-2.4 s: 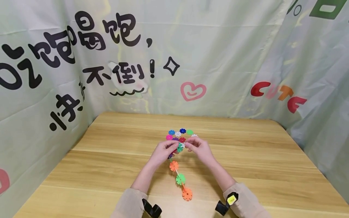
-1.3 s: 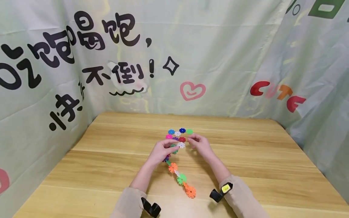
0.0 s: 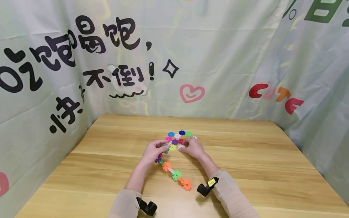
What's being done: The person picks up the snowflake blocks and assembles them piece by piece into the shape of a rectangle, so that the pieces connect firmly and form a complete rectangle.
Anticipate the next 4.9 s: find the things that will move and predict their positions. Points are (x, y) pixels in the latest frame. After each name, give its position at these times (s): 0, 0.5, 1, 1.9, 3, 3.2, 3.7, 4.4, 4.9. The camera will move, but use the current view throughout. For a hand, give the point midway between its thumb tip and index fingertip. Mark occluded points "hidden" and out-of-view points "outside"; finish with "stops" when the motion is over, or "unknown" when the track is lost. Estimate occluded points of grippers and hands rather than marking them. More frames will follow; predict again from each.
white snowflake block: (181, 147) (186, 148) (186, 141) (180, 141) (179, 143) (180, 143) (179, 143) (176, 144) (171, 143)
left hand: (172, 145) (173, 144) (177, 146) (179, 148) (179, 149) (179, 149) (179, 149) (179, 145) (174, 143)
right hand: (183, 148) (189, 147) (189, 140) (183, 139) (183, 142) (183, 142) (182, 142) (182, 143) (192, 138)

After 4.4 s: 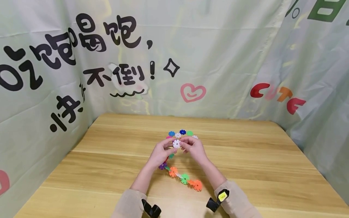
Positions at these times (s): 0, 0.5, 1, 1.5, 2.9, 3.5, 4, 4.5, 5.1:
white snowflake block: (177, 144) (172, 142) stops
left hand: (180, 144) (174, 143) stops
right hand: (183, 143) (193, 137) (193, 137) (188, 137) (185, 143) (187, 142) (188, 145) (183, 144) (181, 144)

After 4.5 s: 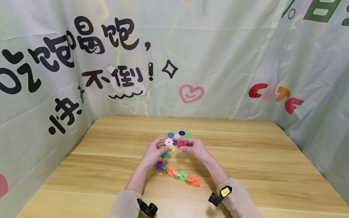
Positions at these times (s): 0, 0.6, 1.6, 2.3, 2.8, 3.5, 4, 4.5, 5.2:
multicolored snowflake block assembly: (165, 168) (167, 168) (170, 169) (171, 169) (172, 169) (174, 169) (177, 170) stops
left hand: (171, 143) (173, 143) (175, 144) stops
right hand: (182, 145) (180, 145) (179, 144) (179, 145) (179, 146) (181, 145) (180, 145) (181, 145) (199, 135)

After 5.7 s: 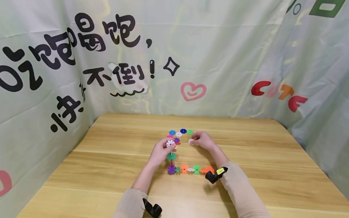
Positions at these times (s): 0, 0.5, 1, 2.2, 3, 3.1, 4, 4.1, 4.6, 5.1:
white snowflake block: (191, 142) (193, 141) (196, 141) (186, 144) (186, 144) (186, 144) (184, 144) (184, 144) (181, 144) (180, 146)
right hand: (194, 140) (194, 143) (197, 141) (189, 142) (188, 143) (188, 142) (187, 144) (187, 144) (186, 142) (185, 145)

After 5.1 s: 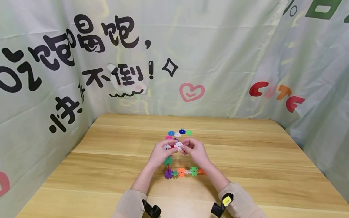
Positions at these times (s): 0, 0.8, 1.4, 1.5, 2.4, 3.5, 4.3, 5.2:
light green snowflake block: (189, 133) (189, 133) (188, 134) (188, 134) (191, 137) (194, 144) (185, 145) (184, 147)
right hand: (184, 146) (194, 136) (193, 130) (193, 131) (194, 138) (196, 146) (187, 146) (185, 148)

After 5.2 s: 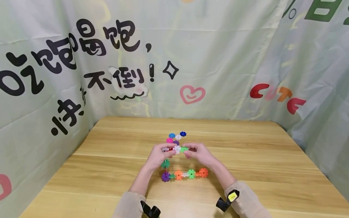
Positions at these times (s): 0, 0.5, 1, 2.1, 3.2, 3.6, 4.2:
multicolored snowflake block assembly: (172, 176) (172, 176) (173, 175) (171, 179) (161, 180) stops
white snowflake block: (177, 150) (178, 149) (178, 148) (173, 150) (162, 150) stops
light green snowflake block: (184, 149) (184, 149) (183, 148) (179, 150) (169, 150) stops
left hand: (180, 150) (180, 150) (180, 148) (179, 151) (167, 151) stops
right hand: (185, 150) (185, 151) (186, 150) (183, 151) (180, 142) (178, 143) (183, 144)

